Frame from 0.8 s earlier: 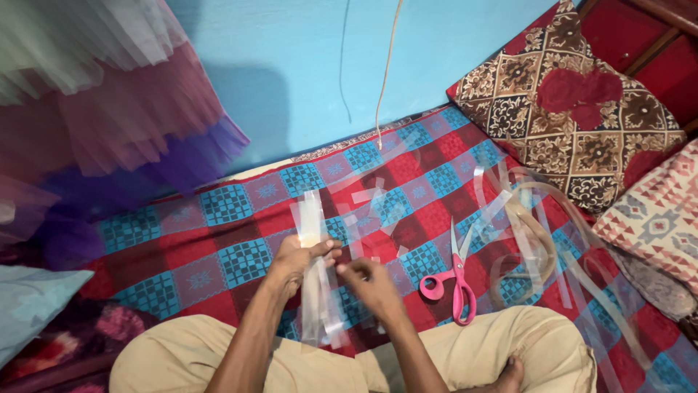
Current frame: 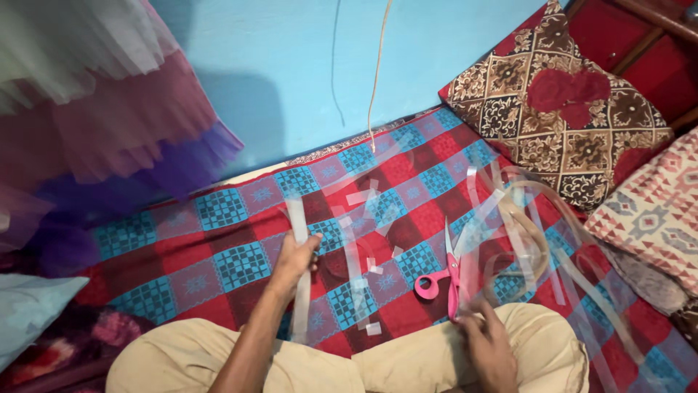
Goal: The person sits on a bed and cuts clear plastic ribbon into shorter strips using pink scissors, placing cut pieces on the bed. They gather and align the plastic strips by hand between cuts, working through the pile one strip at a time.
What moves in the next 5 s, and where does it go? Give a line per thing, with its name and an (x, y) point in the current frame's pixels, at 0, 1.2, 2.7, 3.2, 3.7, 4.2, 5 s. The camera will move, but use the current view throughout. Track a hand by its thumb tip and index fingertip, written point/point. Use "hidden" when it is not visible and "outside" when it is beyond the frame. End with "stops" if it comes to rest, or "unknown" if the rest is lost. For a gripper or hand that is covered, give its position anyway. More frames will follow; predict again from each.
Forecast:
pink scissors: (450, 273) (450, 273) (450, 273) (450, 273) (450, 273) (465, 237) (475, 250)
bundle of clear plastic strips: (300, 267) (258, 255) (257, 254) (253, 246) (257, 246) (257, 255) (257, 255)
thin stack of clear plastic strips: (469, 284) (395, 343) (601, 318) (449, 238) (404, 292) (389, 292) (362, 290)
clear plastic strip: (354, 271) hidden (349, 245) (219, 233) (229, 253) stops
left hand: (324, 232)/(314, 233) (273, 224)/(240, 217) (325, 283)/(304, 265) (263, 242)/(229, 239) (256, 230)/(268, 234) (286, 238)/(298, 235) (357, 264)/(373, 275)
right hand: (465, 321)/(464, 308) (428, 359)/(426, 344) (587, 277)/(594, 297) (449, 243)/(442, 243) (412, 279)/(411, 285) (455, 254)/(459, 256) (371, 290)/(368, 292)

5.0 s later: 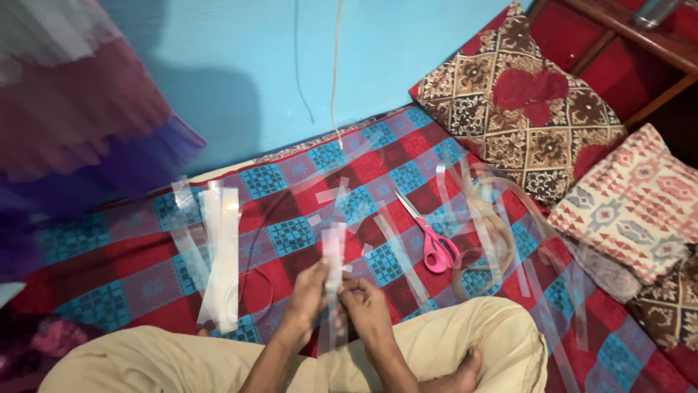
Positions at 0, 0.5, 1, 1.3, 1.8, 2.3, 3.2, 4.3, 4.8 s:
thin stack of clear plastic strips: (333, 289) (334, 296) (327, 271) (331, 268) (334, 263) (346, 259) (353, 255) (357, 253) (359, 250)
left hand: (328, 263)/(345, 273) (344, 270)/(354, 280) (327, 280)/(328, 292) (320, 283)/(324, 298) (311, 284)/(316, 301) (316, 294)/(317, 303) (315, 290)/(315, 302) (322, 300)/(319, 306) (320, 296)/(319, 307)
right hand: (342, 289)/(339, 291) (353, 244)/(347, 252) (370, 222)/(353, 216) (378, 213)/(360, 209) (392, 202)/(370, 201) (402, 200)/(380, 198) (409, 196)/(391, 195) (413, 197)/(397, 194) (414, 195)/(398, 192)

